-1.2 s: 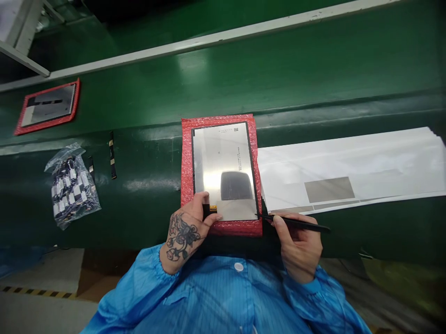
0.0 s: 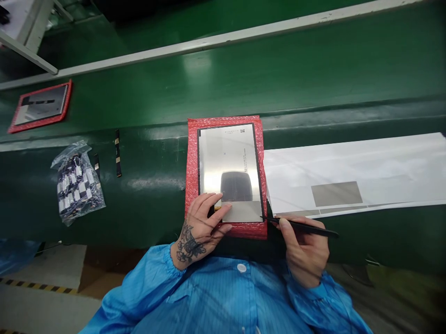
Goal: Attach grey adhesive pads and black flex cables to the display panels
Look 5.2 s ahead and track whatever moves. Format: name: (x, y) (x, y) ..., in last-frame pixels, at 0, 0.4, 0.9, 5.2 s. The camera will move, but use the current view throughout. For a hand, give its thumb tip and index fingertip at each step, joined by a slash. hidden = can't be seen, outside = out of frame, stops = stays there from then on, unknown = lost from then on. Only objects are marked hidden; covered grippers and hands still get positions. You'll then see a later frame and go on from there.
black tweezers: (304, 227) (302, 226) (304, 227) (258, 231)
black flex cable: (118, 154) (118, 154) (118, 154) (162, 153)
grey adhesive pad: (242, 212) (242, 212) (242, 211) (222, 213)
left hand: (228, 221)/(231, 205) (222, 221)/(227, 215) (219, 204)/(222, 200) (156, 118)/(144, 123)
right hand: (279, 218)/(290, 219) (280, 218)/(289, 219) (280, 219)/(290, 219) (227, 222)/(221, 218)

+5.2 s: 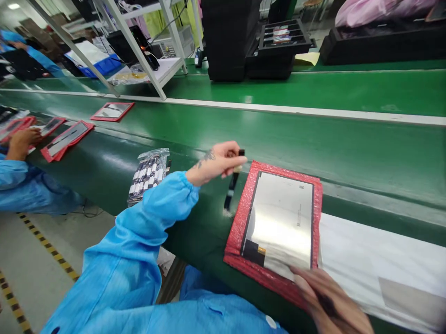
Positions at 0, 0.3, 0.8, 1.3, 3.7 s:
black tweezers: (322, 299) (300, 279) (298, 259) (281, 239) (313, 314)
black flex cable: (233, 181) (280, 243) (296, 242) (295, 228) (215, 121)
left hand: (245, 157)/(235, 158) (308, 215)/(289, 211) (275, 216)/(274, 215) (253, 256)/(263, 251) (234, 233)/(240, 227)
right hand: (283, 271)/(274, 263) (269, 278)/(269, 277) (273, 260)/(277, 269) (273, 237)/(265, 238) (297, 300)/(298, 268)

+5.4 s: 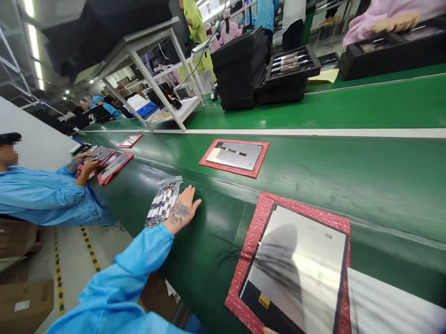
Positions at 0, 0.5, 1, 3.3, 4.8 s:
display panel on red bubble wrap: hidden hidden (290, 278) (285, 267) (285, 267)
black flex cable: hidden (207, 193) (210, 194) (216, 240) (216, 240)
left hand: (201, 191)/(196, 186) (209, 198)/(209, 188) (213, 187)/(212, 185) outside outside

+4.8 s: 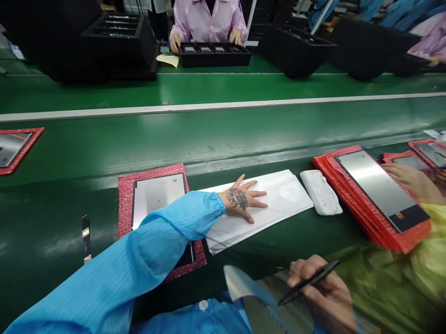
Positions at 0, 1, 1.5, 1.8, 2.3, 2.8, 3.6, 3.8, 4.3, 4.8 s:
black tweezers: (309, 282) hidden hidden (219, 259) (222, 251) (221, 259) stops
grey adhesive pad: (249, 288) hidden hidden (181, 275) (179, 254) (178, 254) (178, 254) (179, 253) stops
white backing sheet: (261, 208) outside hidden hidden hidden hidden hidden hidden hidden hidden
left hand: (252, 222)/(266, 209) outside outside (148, 284)/(150, 293) (152, 265)/(148, 277) (156, 260)/(151, 275) stops

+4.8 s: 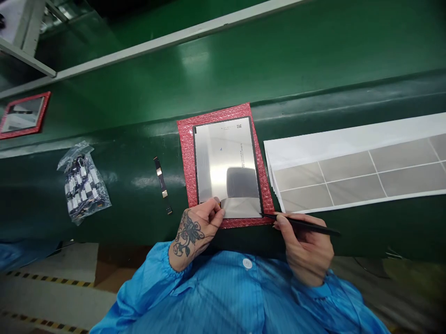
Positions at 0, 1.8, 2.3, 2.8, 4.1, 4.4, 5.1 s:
black tweezers: (305, 225) hidden hidden hidden (225, 191) (223, 196) (226, 197)
black flex cable: (162, 185) (162, 185) (162, 185) (168, 180) (229, 167) (225, 169) (230, 170)
grey adhesive pad: (242, 208) (227, 210) stops
left hand: (222, 210)/(218, 219) (245, 237)/(238, 204) (170, 213)/(172, 201) (165, 212)/(174, 205) (211, 213)/(219, 206) (207, 216)/(215, 213) (208, 215)/(215, 212)
right hand: (277, 217)/(287, 215) (247, 234)/(238, 212) unknown

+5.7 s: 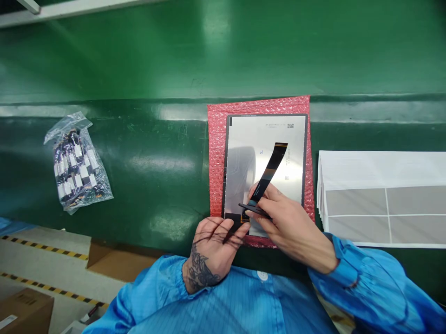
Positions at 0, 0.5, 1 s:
black tweezers: (255, 211) (258, 206) (302, 268)
black flex cable: (266, 179) (264, 179) (254, 183)
left hand: (235, 231)/(245, 225) (236, 233)/(246, 219) (202, 235)/(203, 202)
right hand: (252, 208)/(247, 213) (251, 201)/(254, 198) (294, 256)/(294, 227)

